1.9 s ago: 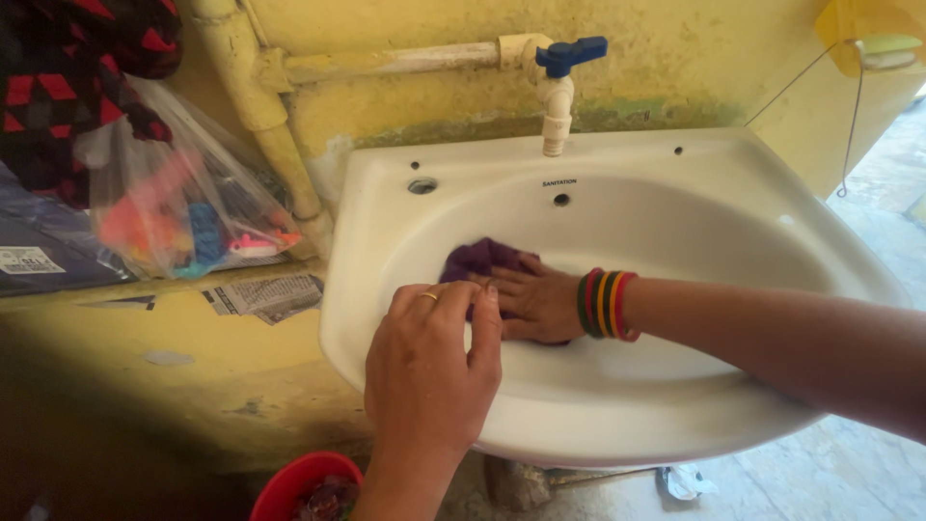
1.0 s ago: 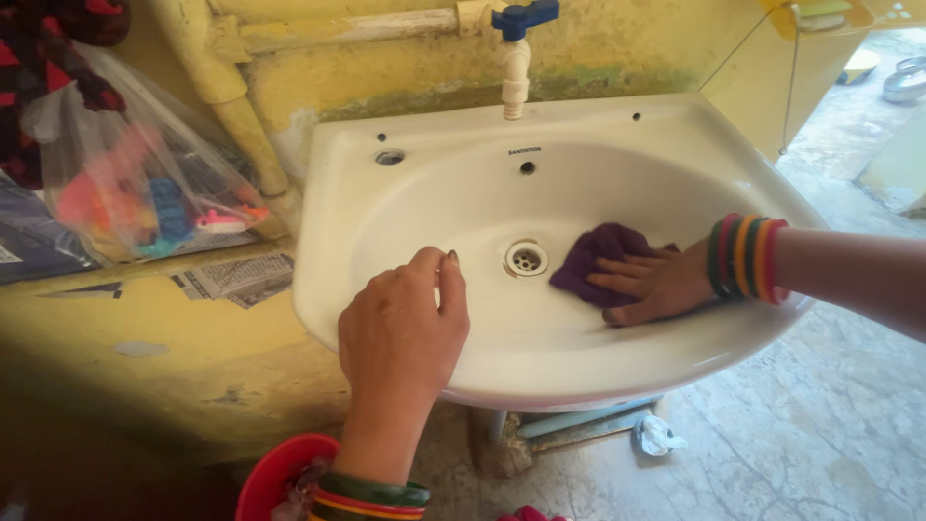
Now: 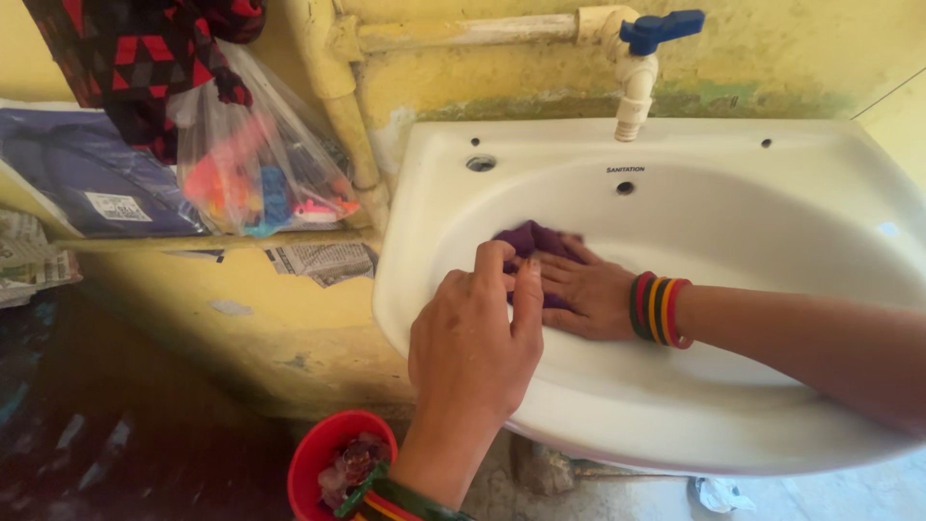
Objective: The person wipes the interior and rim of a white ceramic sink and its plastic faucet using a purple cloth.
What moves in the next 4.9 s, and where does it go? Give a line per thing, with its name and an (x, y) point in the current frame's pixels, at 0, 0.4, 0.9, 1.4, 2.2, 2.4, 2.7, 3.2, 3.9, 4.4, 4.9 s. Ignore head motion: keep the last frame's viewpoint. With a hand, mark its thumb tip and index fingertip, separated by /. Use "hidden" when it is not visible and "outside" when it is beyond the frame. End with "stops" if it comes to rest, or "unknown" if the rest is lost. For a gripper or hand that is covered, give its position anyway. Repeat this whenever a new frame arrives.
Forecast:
purple cloth: (535, 252) (618, 210) (803, 259) (637, 371) (617, 232) (687, 242) (757, 304) (619, 360) (645, 314) (649, 269) (593, 289)
left hand: (535, 266)/(509, 257) (548, 278)/(519, 273) (556, 294)/(528, 294) (565, 289)/(540, 286) (563, 296)/(534, 301) (562, 296)/(533, 295) (571, 303)/(538, 297) (539, 265)/(536, 244) (664, 379)/(641, 315) (699, 339)/(664, 288) (615, 372)/(582, 324)
right hand: (538, 318)/(510, 273) (626, 273)/(596, 228) (819, 338)/(795, 295) (645, 375)/(601, 365) (637, 287)/(611, 248) (694, 303)/(677, 253) (778, 359)/(748, 337) (640, 352)/(638, 370) (750, 233)/(737, 222) (745, 235)/(730, 233) (742, 243)/(726, 239)

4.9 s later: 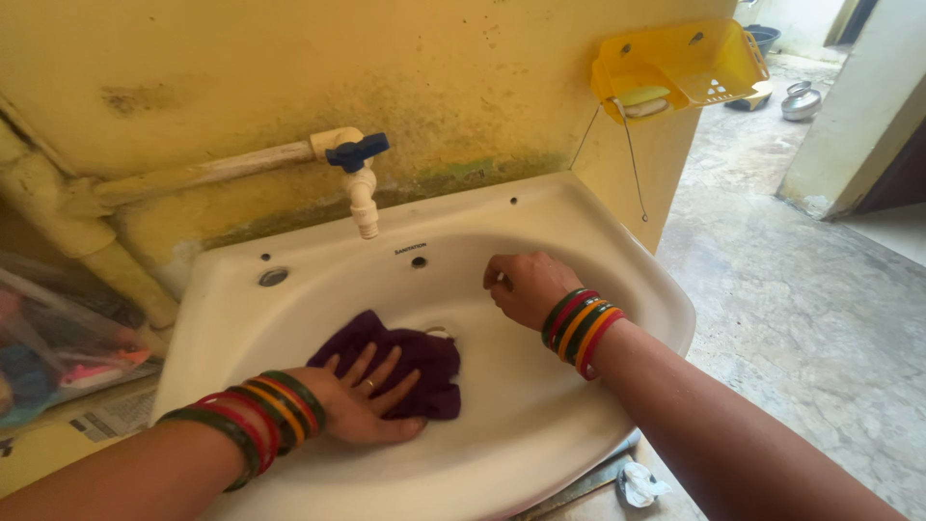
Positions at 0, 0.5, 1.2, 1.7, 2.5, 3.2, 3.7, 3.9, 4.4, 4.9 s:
purple cloth: (394, 365) (490, 322) (384, 386) (451, 339) (458, 335) (460, 340) (478, 367) (466, 404) (464, 357) (484, 357)
left hand: (416, 442)/(403, 397) (546, 390)/(524, 338) (333, 342)/(386, 375) (449, 319)/(443, 332) (485, 399)/(465, 352) (482, 408)/(457, 343) (431, 393)/(453, 374) (438, 390)/(468, 373) (455, 348)/(456, 284) (459, 367)/(461, 327)
right hand: (500, 287)/(493, 285) (490, 240)/(494, 242) (504, 236)/(501, 255) (494, 241)/(494, 260) (500, 339)/(501, 334) (502, 340)/(495, 329) (485, 348)/(476, 343) (487, 365)/(492, 374) (494, 297)/(478, 270) (504, 324)/(520, 315)

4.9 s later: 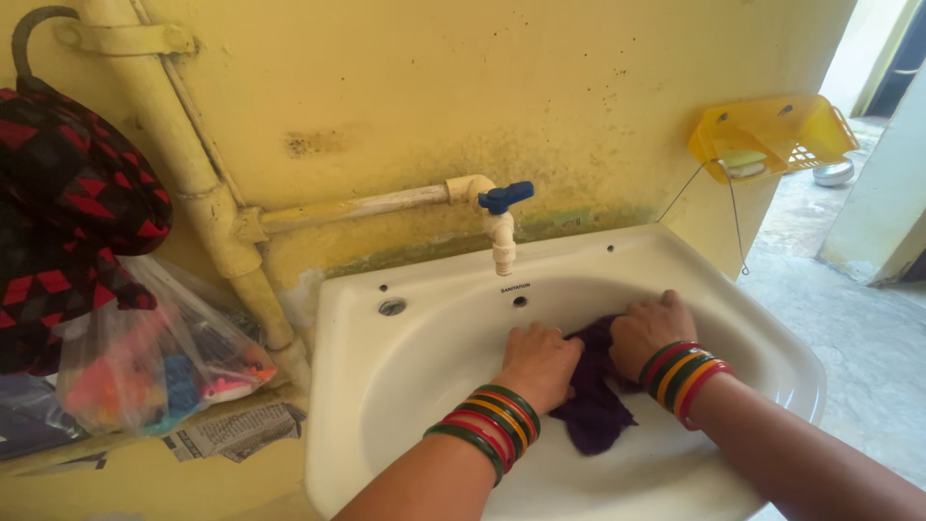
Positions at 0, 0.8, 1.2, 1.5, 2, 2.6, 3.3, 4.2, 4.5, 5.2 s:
purple cloth: (593, 388) (599, 459) (602, 384) (542, 369) (533, 457) (544, 324) (468, 444) (603, 469) (728, 410) (528, 474)
left hand: (570, 396)/(568, 357) (581, 488)/(571, 481) (572, 364)/(573, 366) (514, 379)/(513, 363) (553, 458)/(523, 459) (530, 335)/(533, 337) (449, 414)/(443, 423) (592, 467)/(569, 436) (758, 446)/(751, 397) (540, 498)/(521, 470)
right hand: (614, 356)/(627, 349) (618, 464)/(636, 464) (605, 371)/(614, 363) (544, 407)/(526, 385) (558, 433)/(537, 424) (581, 336)/(568, 322) (514, 450)/(472, 419) (673, 487)/(653, 468) (783, 387)/(749, 380) (657, 497)/(634, 470)

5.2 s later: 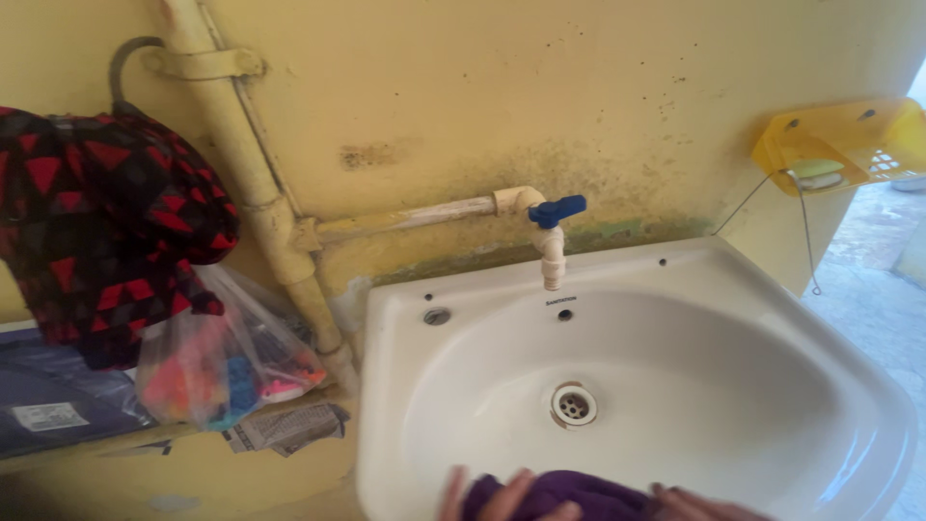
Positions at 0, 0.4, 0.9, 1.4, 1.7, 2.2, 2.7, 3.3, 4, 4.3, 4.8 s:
purple cloth: (564, 496) (398, 469) (356, 406) (404, 362) (409, 364) (440, 365) (533, 349) (667, 342) (729, 377) (694, 347) (656, 310)
left hand: outside/(561, 496) (385, 494)/(392, 473) (316, 467)/(307, 422) (369, 448)/(327, 414) (373, 420)/(331, 388) (419, 389)/(362, 350) (430, 422)/(386, 360) (412, 425)/(382, 365) (404, 429)/(376, 366) (410, 426)/(382, 364) (414, 401)/(392, 370)
right hand: outside/(675, 498) (471, 520)/(438, 485) (352, 503)/(329, 447) (372, 368)/(376, 319) (388, 391)/(389, 335) (413, 368)/(390, 320) (525, 342)/(501, 295) (684, 316)/(700, 298) (758, 385)/(773, 357) (709, 325)/(711, 297) (625, 342)/(620, 262)

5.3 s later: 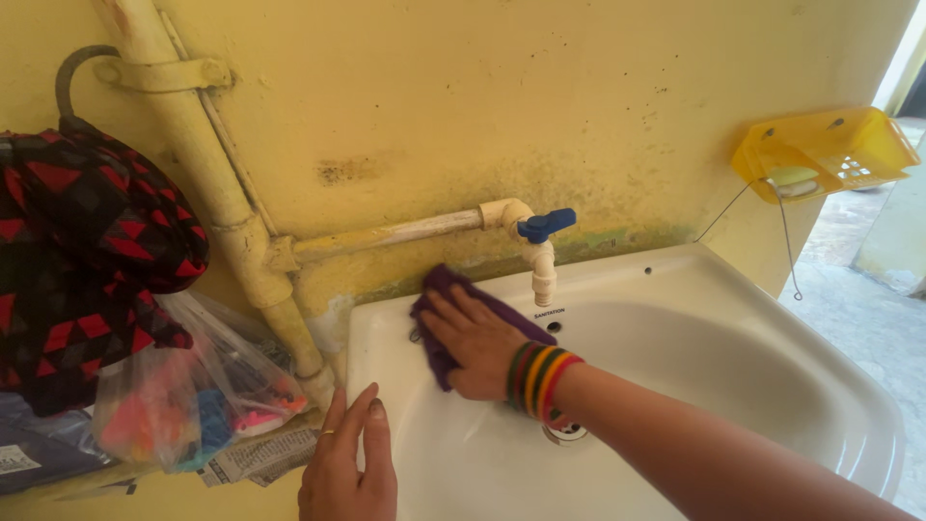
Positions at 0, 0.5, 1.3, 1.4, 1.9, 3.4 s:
purple cloth: (466, 318) (388, 405) outside (806, 460) (700, 495) (508, 507)
left hand: (377, 411)/(373, 387) (258, 429)/(307, 395) (491, 445)/(477, 407) (491, 448)/(479, 419) (506, 447)/(481, 437) (515, 456)/(493, 458)
right hand: (455, 374)/(426, 306) (335, 513)/(325, 417) outside outside/(773, 501) outside outside

